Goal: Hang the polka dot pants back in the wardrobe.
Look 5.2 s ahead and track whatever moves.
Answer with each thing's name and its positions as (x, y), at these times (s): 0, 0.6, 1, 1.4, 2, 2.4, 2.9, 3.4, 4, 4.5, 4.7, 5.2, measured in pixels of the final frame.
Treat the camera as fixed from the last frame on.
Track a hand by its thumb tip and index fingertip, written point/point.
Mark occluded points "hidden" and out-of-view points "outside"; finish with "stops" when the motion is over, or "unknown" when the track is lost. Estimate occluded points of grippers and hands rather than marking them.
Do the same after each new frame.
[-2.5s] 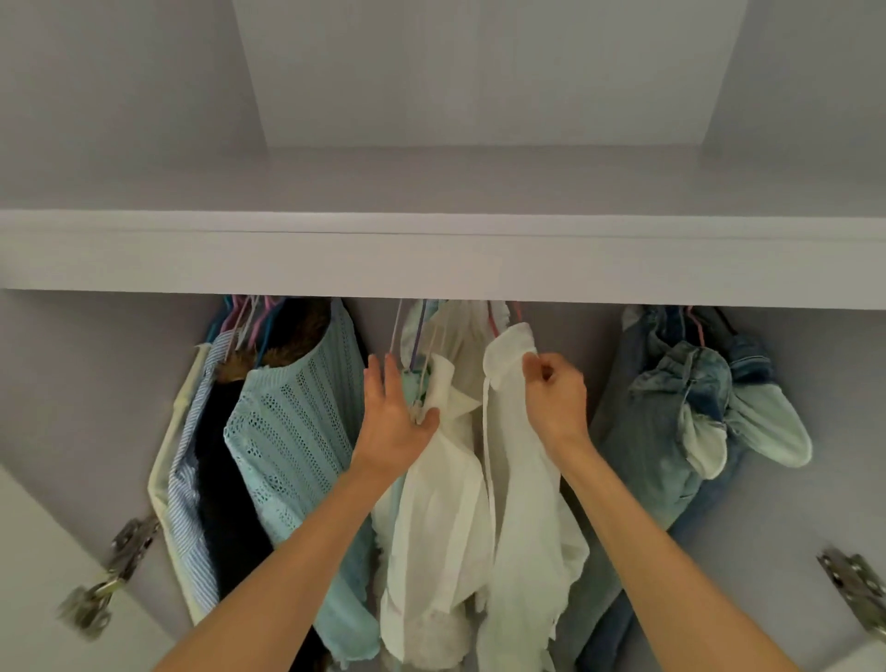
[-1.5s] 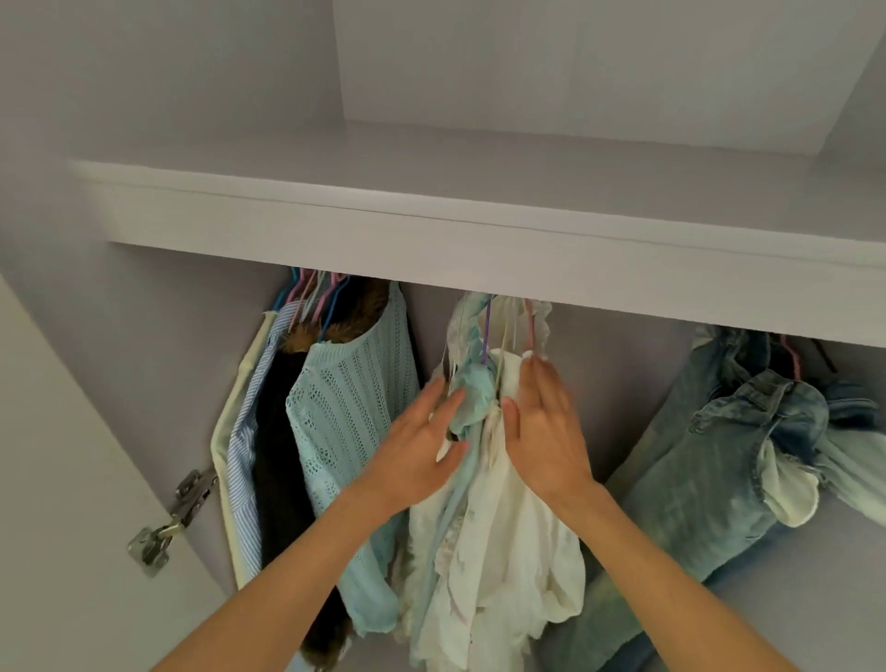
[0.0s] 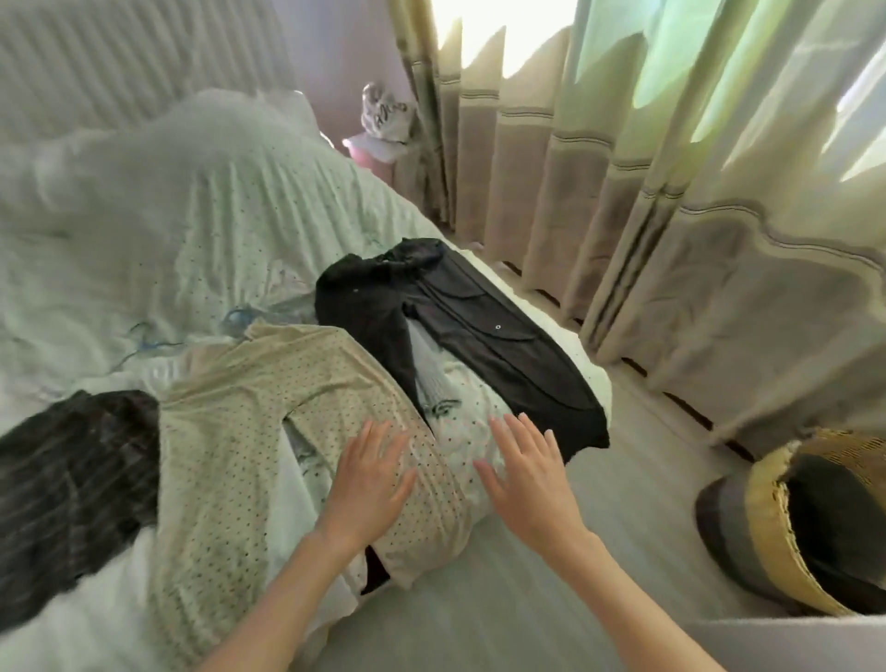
beige polka dot pants on blue hanger: (270, 423) (270, 423) (270, 423) (294, 424) (276, 395) (285, 372) (387, 350) (719, 527) outside outside outside hidden
left hand: (414, 465)/(407, 422) (228, 429)/(211, 406) (249, 404)/(238, 391) (252, 411)/(231, 398) (207, 385)/(187, 368) (184, 317)/(174, 308) (355, 237)/(364, 246) (737, 324)/(748, 330) outside unknown
right hand: (473, 454)/(488, 417) (329, 369)/(333, 342) (309, 344)/(308, 327) (301, 334)/(307, 332) (287, 316)/(292, 322) (330, 276)/(335, 286) (543, 283)/(544, 289) outside unknown

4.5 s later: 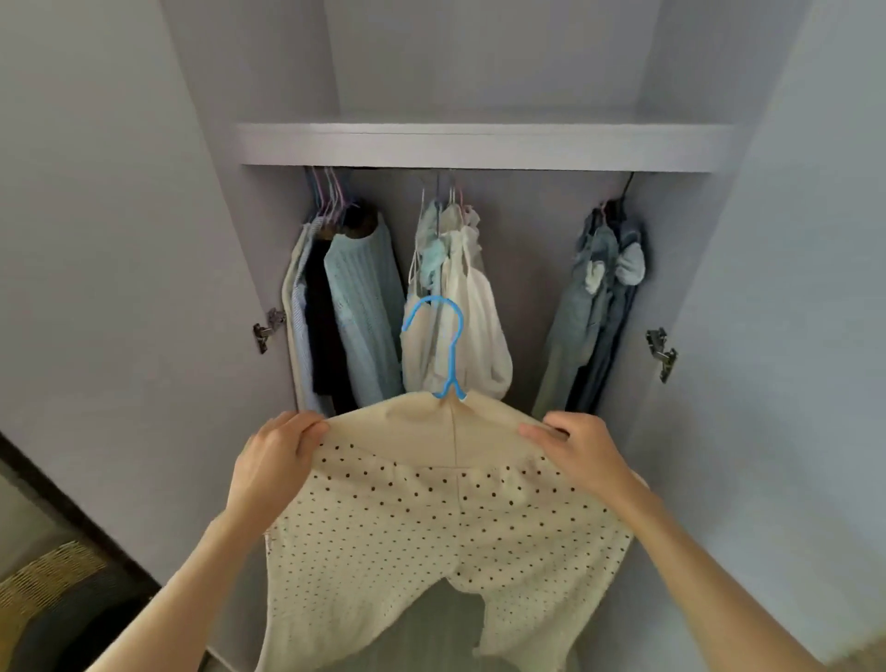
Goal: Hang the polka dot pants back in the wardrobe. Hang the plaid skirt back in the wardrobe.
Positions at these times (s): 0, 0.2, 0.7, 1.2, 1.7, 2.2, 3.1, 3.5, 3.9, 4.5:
beige polka dot pants on blue hanger: (450, 540) (521, 536) (609, 447) (556, 354) (519, 302) (545, 299) (543, 303) (552, 279) (552, 279) hidden
left hand: (316, 418)/(327, 421) (406, 414)/(409, 389) (465, 357)/(470, 337) (464, 288)/(468, 265) (474, 269)/(471, 249) (478, 265)/(476, 254) (467, 279)/(468, 257) (421, 322)/(412, 301) (332, 439)/(300, 425) outside
right hand: (518, 426)/(560, 450) (593, 429)/(636, 459) (624, 383)/(628, 391) (566, 297)/(567, 313) (549, 240)/(547, 254) (588, 215)/(581, 231) (536, 276)/(554, 256) (456, 295)/(458, 278) (353, 400)/(340, 382) outside

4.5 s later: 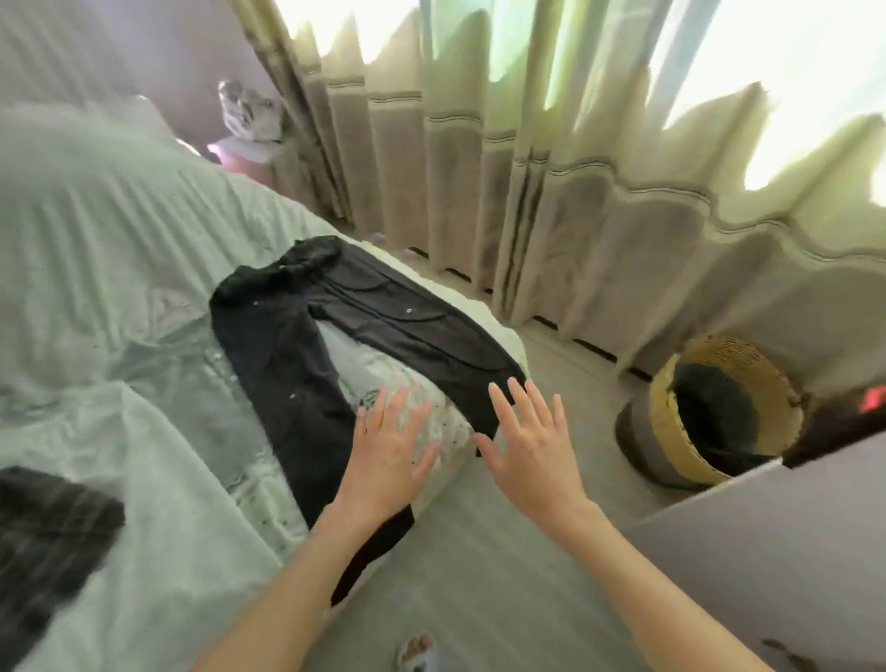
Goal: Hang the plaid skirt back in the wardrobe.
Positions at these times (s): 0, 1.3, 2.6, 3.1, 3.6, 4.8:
brown plaid skirt on pink hanger: (48, 554) (48, 554) outside outside outside (672, 544)
left hand: (436, 440)/(428, 402) outside outside outside outside (656, 311)/(637, 316)
right hand: (477, 440)/(494, 401) (3, 475)/outside outside outside (125, 197)/(128, 198) outside

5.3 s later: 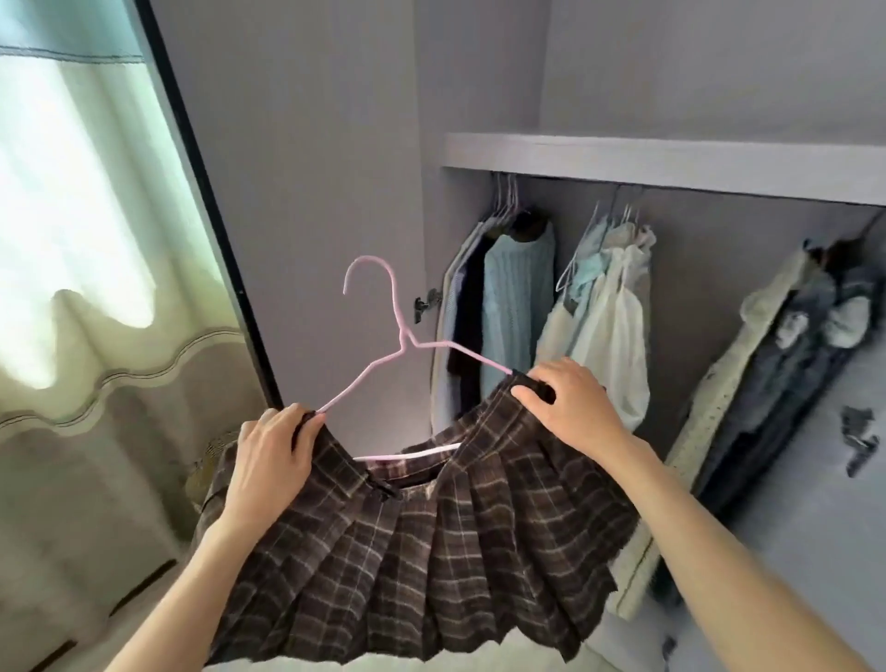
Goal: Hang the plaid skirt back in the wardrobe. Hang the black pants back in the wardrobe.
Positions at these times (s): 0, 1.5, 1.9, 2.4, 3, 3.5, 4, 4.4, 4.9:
white top on hanger: (619, 339) (619, 339) (619, 339) (622, 321) (595, 274) stops
brown plaid skirt on pink hanger: (429, 547) (654, 535) (661, 448) (680, 409) (636, 338) (611, 344) (612, 346) (627, 328) hidden
left hand: (314, 416)/(310, 433) (560, 407)/(572, 403) (645, 333)/(665, 316) (614, 304)/(612, 298) (605, 276)/(585, 250) (598, 277)/(599, 261) (594, 287)/(593, 273) (504, 329)/(493, 315) (283, 556)/(250, 547)
right hand: (513, 379)/(522, 382) (685, 448)/(684, 446) (703, 397)/(702, 392) (700, 345)/(700, 345) (659, 260)/(661, 261) (616, 272)/(623, 269) (624, 277)/(640, 262) (533, 320)/(540, 304) (309, 494)/(289, 452)

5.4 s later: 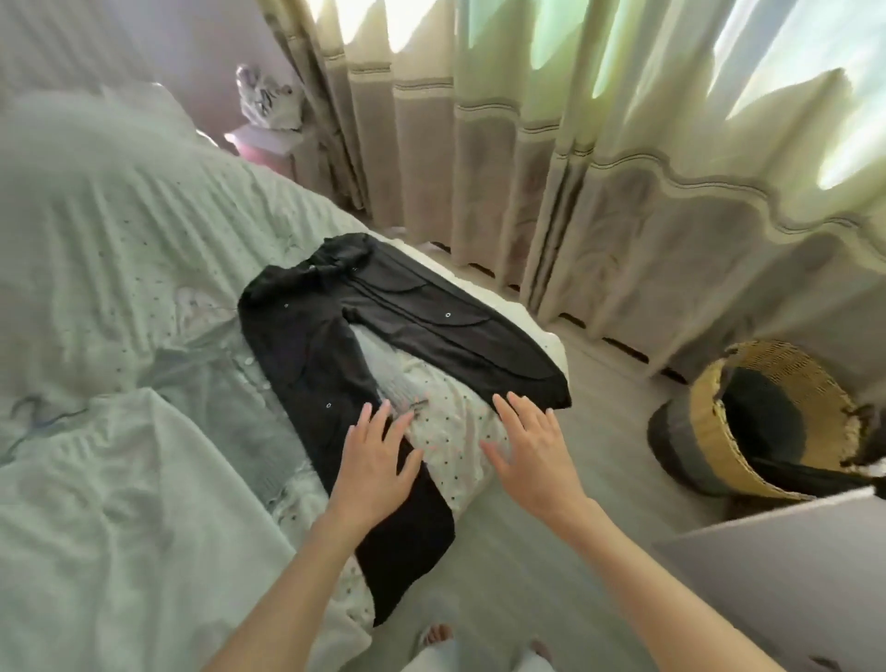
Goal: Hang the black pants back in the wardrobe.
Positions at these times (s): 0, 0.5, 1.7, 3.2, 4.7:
black pants on white hanger: (353, 339) (353, 339) (359, 353) (654, 357) outside
left hand: (424, 441)/(408, 403) (319, 379)/(308, 354) (257, 288)/(244, 285) (672, 197)/(658, 195) outside
right hand: (477, 433)/(494, 387) (390, 346)/(396, 313) (337, 245)/(354, 242) outside unknown

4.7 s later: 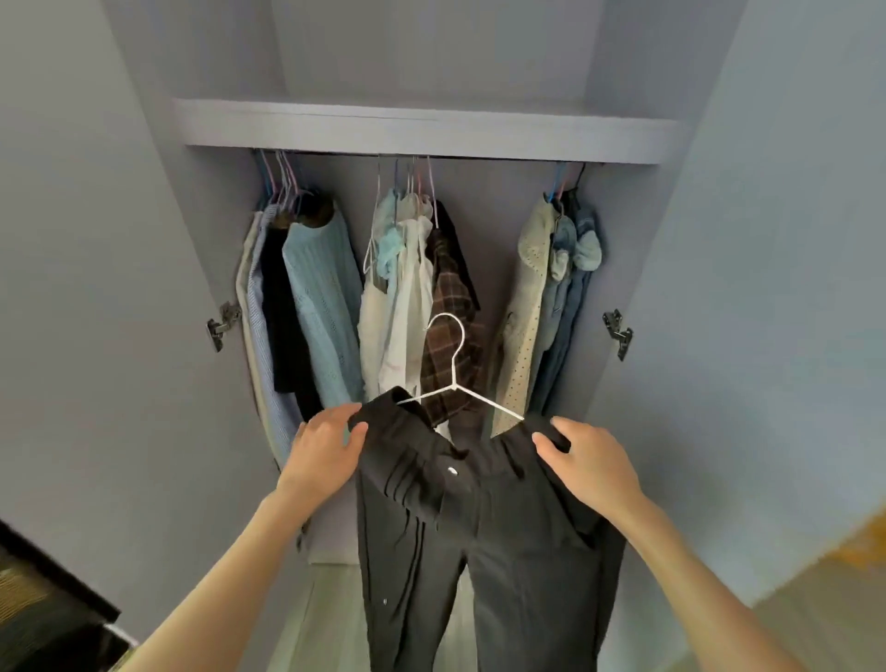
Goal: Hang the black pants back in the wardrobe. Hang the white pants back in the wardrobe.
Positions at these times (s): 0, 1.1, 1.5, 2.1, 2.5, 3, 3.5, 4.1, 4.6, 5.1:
black pants on white hanger: (478, 533) (519, 364) (485, 308) (498, 295) (516, 298) (513, 278) (508, 268) hidden hidden hidden
left hand: (360, 421)/(358, 403) (465, 290)/(466, 268) (458, 269)/(446, 275) (440, 261)/(435, 238) (438, 265)/(432, 246) (442, 267)/(434, 251) (353, 345)/(325, 334) outside unknown
right hand: (534, 429)/(555, 454) (526, 318)/(522, 316) (510, 256)/(511, 258) (524, 219)/(530, 226) (547, 228)/(557, 234) (511, 226)/(520, 217) (368, 303)/(359, 288) outside unknown

